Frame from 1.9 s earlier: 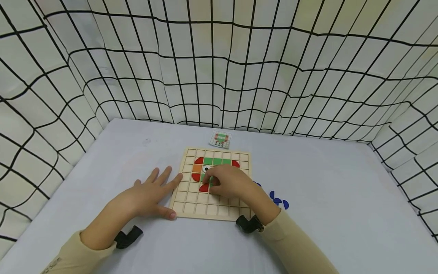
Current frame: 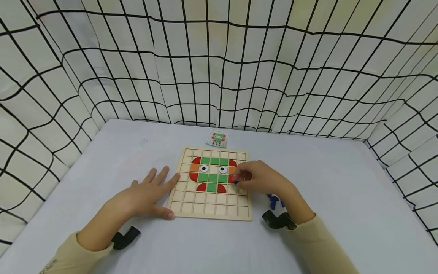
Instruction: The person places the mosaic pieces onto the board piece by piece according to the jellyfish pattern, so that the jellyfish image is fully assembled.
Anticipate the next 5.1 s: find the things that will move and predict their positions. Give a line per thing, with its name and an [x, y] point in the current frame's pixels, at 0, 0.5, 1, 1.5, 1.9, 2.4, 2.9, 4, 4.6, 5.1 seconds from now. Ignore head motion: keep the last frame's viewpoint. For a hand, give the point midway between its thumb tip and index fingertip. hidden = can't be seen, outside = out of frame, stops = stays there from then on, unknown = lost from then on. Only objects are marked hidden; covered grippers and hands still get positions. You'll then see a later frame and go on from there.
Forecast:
blue semicircle tile: [235, 182] [223, 194] stops
blue semicircle tile: hidden hidden hidden hidden hidden [258, 185] [258, 185] [247, 179] [222, 201] [222, 207]
right hand: [228, 184] [216, 196] [217, 194] [218, 195] [230, 183] [252, 177] [252, 181] [237, 180] [215, 201] [213, 204]

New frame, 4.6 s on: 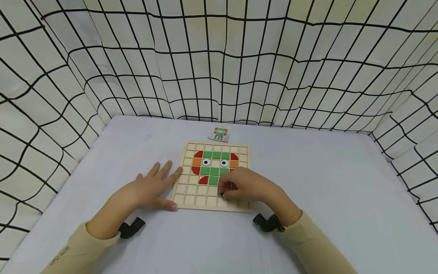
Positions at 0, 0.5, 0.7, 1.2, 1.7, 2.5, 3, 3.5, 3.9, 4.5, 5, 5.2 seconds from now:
blue semicircle tile: [270, 186] [270, 186] [270, 186] [270, 186] [270, 186] [270, 186] [270, 188] [271, 190] [264, 181] [222, 185] [212, 191] [211, 191]
right hand: [215, 194] [214, 197] [213, 200] [215, 197] [239, 174] [261, 186] [262, 189] [262, 188] [253, 181] [215, 182] [204, 189] [201, 189]

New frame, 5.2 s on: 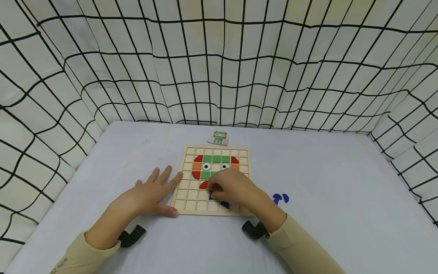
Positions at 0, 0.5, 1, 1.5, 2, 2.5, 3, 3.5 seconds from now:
right hand: [202, 194] [205, 195] [211, 190] [261, 183] [260, 190] [253, 172] [255, 177] [254, 178]

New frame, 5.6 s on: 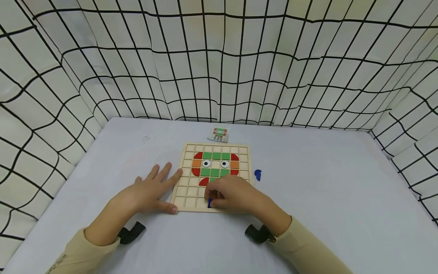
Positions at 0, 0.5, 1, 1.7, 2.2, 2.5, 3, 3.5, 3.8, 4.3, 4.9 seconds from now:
blue semicircle tile: [257, 172] [257, 172] [257, 172] hidden hidden hidden hidden [257, 173] [257, 173] [253, 168] [236, 172]
right hand: [200, 202] [204, 203] [202, 206] [219, 183] [230, 174] [233, 171] [242, 176] [246, 177] [246, 175] [243, 171] [226, 173]

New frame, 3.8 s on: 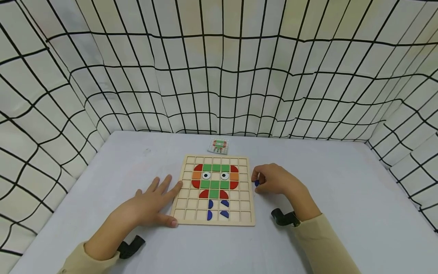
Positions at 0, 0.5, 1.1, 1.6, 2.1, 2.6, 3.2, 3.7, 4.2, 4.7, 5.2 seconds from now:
blue semicircle tile: [257, 183] [253, 178] [236, 182] [218, 190] [204, 188] [201, 204] stops
right hand: [246, 186] [243, 181] [226, 183] [207, 193] [194, 191] [191, 203] [196, 199] [213, 181] [245, 174] [245, 179] [250, 180]

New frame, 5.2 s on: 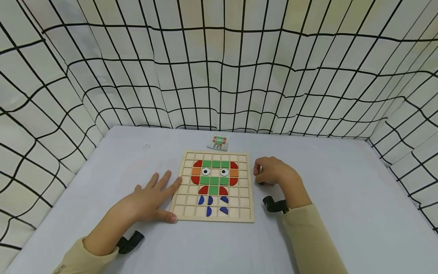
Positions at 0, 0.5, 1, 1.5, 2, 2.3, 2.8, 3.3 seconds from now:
blue semicircle tile: [261, 183] hidden hidden hidden [216, 182] [210, 185] [200, 208] hidden
right hand: [250, 177] [247, 173] [244, 162] [224, 170] [206, 182] [200, 188] [191, 203] unknown

